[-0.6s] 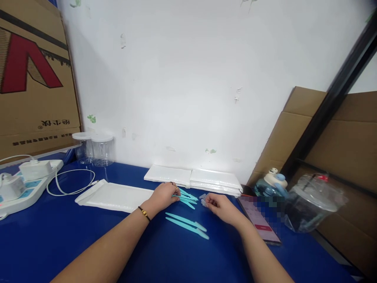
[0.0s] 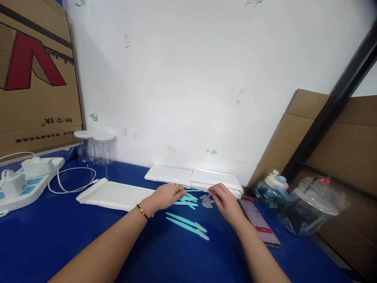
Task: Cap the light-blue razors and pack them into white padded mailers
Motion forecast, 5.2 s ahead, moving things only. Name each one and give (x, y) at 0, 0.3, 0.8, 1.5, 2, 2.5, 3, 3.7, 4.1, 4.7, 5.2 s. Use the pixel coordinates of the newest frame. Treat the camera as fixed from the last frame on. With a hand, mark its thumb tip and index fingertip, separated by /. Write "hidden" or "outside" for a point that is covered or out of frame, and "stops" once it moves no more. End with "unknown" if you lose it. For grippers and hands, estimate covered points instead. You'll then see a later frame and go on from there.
light-blue razor: (191, 190) (192, 191) (183, 216) stops
light-blue razor: hidden hidden hidden (184, 198) (187, 200) (187, 201) (189, 208) (185, 213) stops
left hand: (187, 192)/(179, 199) (187, 192)/(179, 201) (183, 204)/(180, 201) (179, 201)/(177, 202) (180, 201)/(179, 201) (181, 201)/(179, 202) (185, 209)/(183, 208) (179, 197)/(178, 199) (180, 195)/(178, 198) (180, 199)/(179, 203) (185, 203)/(184, 207)
right hand: (212, 193)/(208, 194) (210, 194)/(205, 194) (204, 217)/(203, 219) (209, 204)/(209, 208) (204, 207)/(204, 209) (204, 206)/(204, 208) (202, 209)/(202, 211) (207, 214)/(204, 212) (206, 214)/(203, 209) (206, 213)/(207, 212) (203, 214)/(202, 214)

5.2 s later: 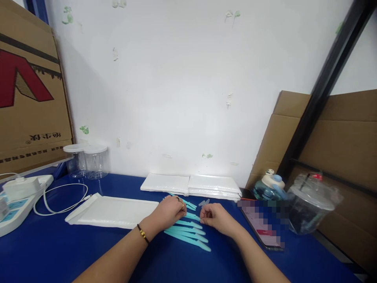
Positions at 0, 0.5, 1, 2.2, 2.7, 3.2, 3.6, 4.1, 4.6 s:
light-blue razor: hidden hidden hidden (183, 208) (186, 210) (188, 216) stops
left hand: (184, 213)/(183, 217) (178, 215)/(178, 214) (179, 213)/(179, 214) (174, 206)/(175, 207) (177, 209)/(176, 210) (181, 214)/(181, 214) (177, 204)/(181, 201) (175, 206)/(177, 204) (180, 201)/(180, 202)
right hand: (203, 222)/(202, 223) (214, 208)/(211, 208) (209, 217)/(207, 214) (208, 209)/(206, 208) (203, 212)/(202, 216) (202, 213)/(200, 217) (209, 205)/(203, 204) (212, 212)/(212, 212) (206, 205)/(207, 206)

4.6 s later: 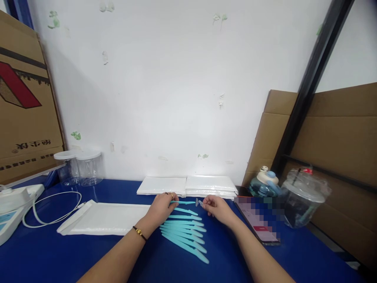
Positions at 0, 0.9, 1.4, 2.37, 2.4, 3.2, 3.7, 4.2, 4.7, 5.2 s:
white padded mailer: (103, 219) (103, 219) (103, 219) (103, 219) (103, 219) (103, 219) (103, 219) (103, 219) (103, 219) (94, 231)
light-blue razor: (183, 203) (186, 199) (187, 201) (185, 218) (185, 218) (185, 218) (185, 218) hidden hidden hidden
bunch of light-blue razors: hidden hidden hidden hidden hidden hidden hidden (188, 235) (189, 227) (188, 224)
left hand: (177, 204)/(177, 205) (183, 203)/(175, 210) (183, 204)/(177, 210) (175, 210)/(176, 209) (175, 210)/(175, 210) (176, 208)/(175, 209) (176, 210)/(176, 210) (185, 225)/(183, 209) (183, 235)/(185, 227) (174, 231)/(170, 199)
right hand: (203, 206)/(205, 206) (204, 200)/(200, 199) (203, 201)/(200, 200) (206, 207)/(199, 206) (207, 205)/(200, 205) (211, 213)/(210, 213) (205, 215)/(204, 215) (197, 219)/(196, 211) (198, 233)/(191, 228) (202, 231)/(193, 221)

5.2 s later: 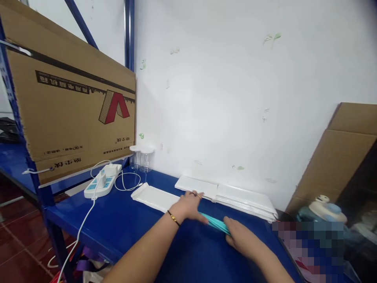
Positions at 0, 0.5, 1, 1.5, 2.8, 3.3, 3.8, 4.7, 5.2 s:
white padded mailer: (158, 199) (161, 220) (158, 227) (165, 231) (180, 206) (174, 207) (180, 208) (237, 174) (242, 192)
bunch of light-blue razors: (217, 224) (229, 214) (213, 228) (206, 231) hidden hidden hidden hidden hidden
left hand: (206, 224)/(203, 197) (180, 246)/(171, 236) (180, 248)/(186, 214) (187, 248)/(192, 221) unknown
right hand: (231, 235)/(222, 223) (238, 230)/(237, 229) (234, 244)/(230, 242) (220, 244)/(210, 230) (194, 191)/(193, 167) (197, 183)/(190, 175) (186, 198)/(181, 176) (260, 169)/(257, 176) (221, 188)/(220, 182)

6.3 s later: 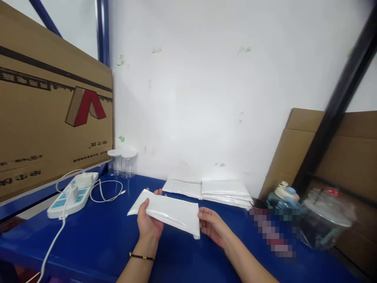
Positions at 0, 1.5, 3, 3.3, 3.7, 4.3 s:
white padded mailer: (167, 212) (174, 196) (136, 204) stops
bunch of light-blue razors: hidden (206, 221) (202, 230) stops
light-blue razor: hidden hidden (192, 218) (195, 216) (195, 211) (192, 205)
left hand: (150, 198)/(150, 191) (163, 176)/(160, 170) (193, 218)/(194, 219) (197, 218)/(196, 215) (195, 211)/(195, 213) (190, 204)/(191, 202)
right hand: (198, 213)/(196, 213) (200, 222)/(201, 222) (207, 219)/(205, 217) (205, 219)/(205, 218) (204, 214)/(204, 214) (217, 208)/(216, 210)

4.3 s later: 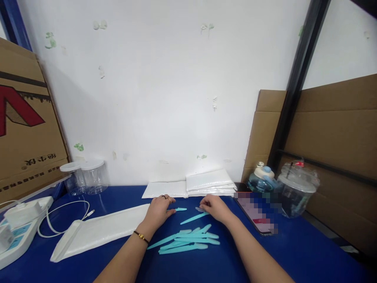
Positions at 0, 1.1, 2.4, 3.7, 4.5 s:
light-blue razor: (194, 218) (188, 230) hidden hidden hidden
light-blue razor: (168, 239) (168, 239) (168, 239) (183, 229) hidden
left hand: (174, 209)/(175, 206) (182, 218)/(180, 217) (174, 234)/(172, 226) (181, 233)/(180, 231) (187, 229)/(184, 226)
right hand: (203, 206)/(202, 208) (209, 234)/(207, 227) (193, 221)/(193, 221) (194, 233)/(194, 227) (210, 237)/(209, 233)

